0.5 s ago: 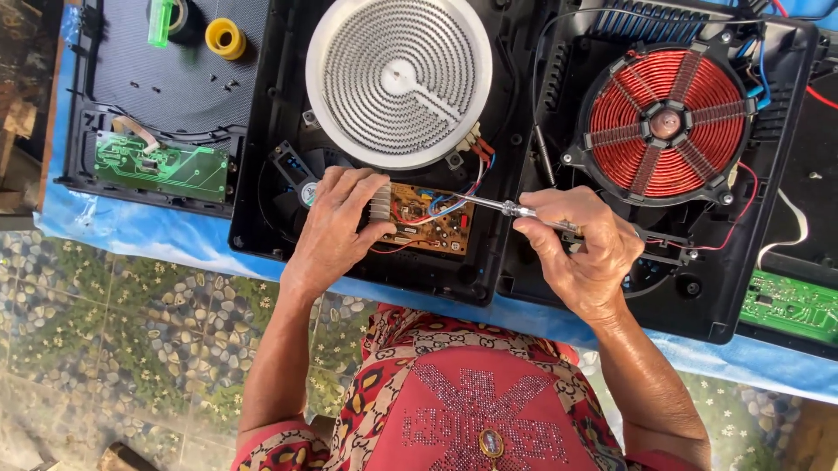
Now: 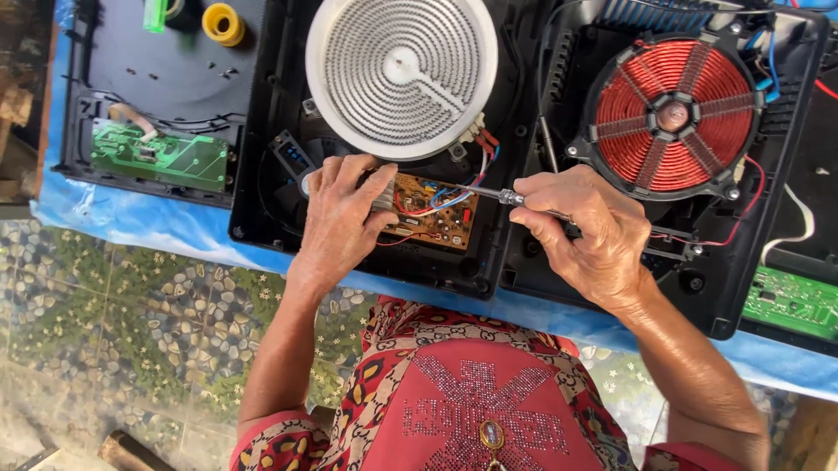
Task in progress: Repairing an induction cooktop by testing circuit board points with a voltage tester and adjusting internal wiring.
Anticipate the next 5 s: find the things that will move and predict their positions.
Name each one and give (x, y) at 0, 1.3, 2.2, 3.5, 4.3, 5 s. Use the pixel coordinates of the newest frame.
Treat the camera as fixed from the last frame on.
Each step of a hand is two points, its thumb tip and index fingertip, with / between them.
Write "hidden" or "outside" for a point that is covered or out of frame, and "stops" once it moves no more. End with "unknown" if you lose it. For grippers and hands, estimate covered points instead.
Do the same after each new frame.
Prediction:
voltage tester screwdriver: (508, 198) hidden hidden hidden (200, 110) hidden
left hand: (397, 218)/(394, 172) (254, 137)/(273, 135) (267, 147)/(279, 133) (273, 131)/(264, 118) (235, 120)/(239, 131) (249, 105)/(237, 132)
right hand: (513, 203)/(528, 197) (289, 114)/(277, 109) (261, 126)/(247, 114) (208, 101)/(178, 77) (229, 106)/(204, 87) (196, 80)/(192, 86)

